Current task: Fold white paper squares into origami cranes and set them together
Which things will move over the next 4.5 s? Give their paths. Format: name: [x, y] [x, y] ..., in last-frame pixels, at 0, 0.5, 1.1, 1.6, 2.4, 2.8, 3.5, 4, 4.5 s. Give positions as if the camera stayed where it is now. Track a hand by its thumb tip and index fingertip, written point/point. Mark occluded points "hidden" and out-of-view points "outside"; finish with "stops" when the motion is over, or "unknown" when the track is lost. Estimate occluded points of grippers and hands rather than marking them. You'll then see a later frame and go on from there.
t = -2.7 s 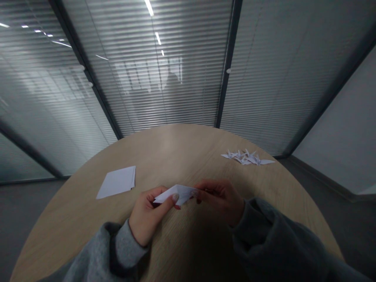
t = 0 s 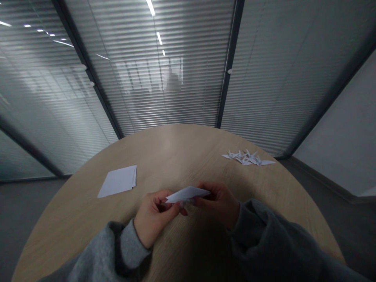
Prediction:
left hand: [187, 203]/[185, 211] [187, 204]/[182, 209] [184, 201]/[181, 202] [181, 197]/[177, 204] [181, 196]/[183, 206] [174, 185]/[182, 205] [179, 192]/[180, 200] [185, 203]/[182, 210] [182, 198]/[181, 204]
right hand: [187, 200]/[191, 201] [185, 202]/[191, 202] [191, 196]/[196, 201] [191, 193]/[193, 206] [191, 188]/[194, 202] [193, 184]/[193, 198] [190, 190]/[186, 188] [188, 192]/[193, 193] [187, 198]/[193, 198]

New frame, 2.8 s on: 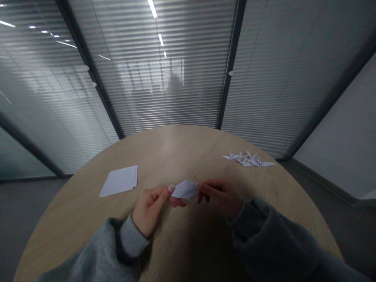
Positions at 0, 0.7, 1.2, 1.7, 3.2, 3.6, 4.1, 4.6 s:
partly folded white paper crane: [185, 190] [184, 192] [187, 196] [185, 196] [182, 202] [184, 202] [185, 203] [188, 200]
left hand: [177, 185]/[184, 204] [181, 192]/[181, 200] [187, 203]/[184, 210] [184, 197]/[183, 203] [186, 200]/[180, 209] [189, 204]/[184, 211] [191, 204]/[187, 211] [192, 208]/[185, 213]
right hand: [195, 184]/[195, 198] [192, 189]/[188, 188] [190, 191]/[195, 193] [190, 198]/[195, 198] [188, 210]/[184, 206] [188, 205]/[188, 207] [190, 202]/[195, 202] [191, 202]/[199, 202]

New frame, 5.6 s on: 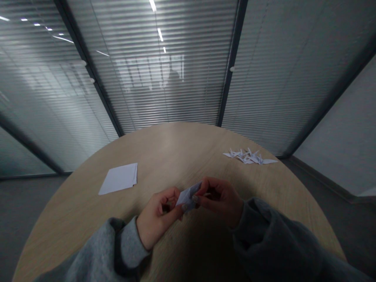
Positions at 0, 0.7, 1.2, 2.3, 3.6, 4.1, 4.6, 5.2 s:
partly folded white paper crane: [189, 197] [189, 194] [190, 195] [193, 191] [197, 186] stops
left hand: [190, 205]/[182, 210] [190, 203]/[180, 210] [190, 203]/[180, 211] [191, 199]/[184, 212] stops
right hand: [192, 200]/[202, 198] [191, 198]/[197, 192] [188, 202]/[192, 195] [194, 188]/[196, 192] [196, 187]/[196, 189] [194, 192]/[202, 195] stops

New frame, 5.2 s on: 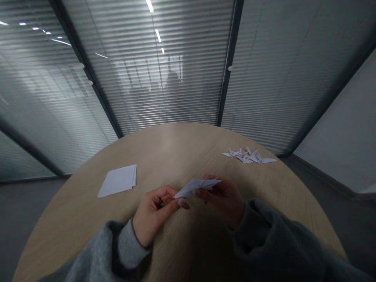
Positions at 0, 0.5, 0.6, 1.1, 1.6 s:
right hand: [191, 191]/[200, 195] [192, 191]/[200, 195] [192, 193]/[199, 197] [191, 191]/[191, 197] [190, 191]/[192, 201]

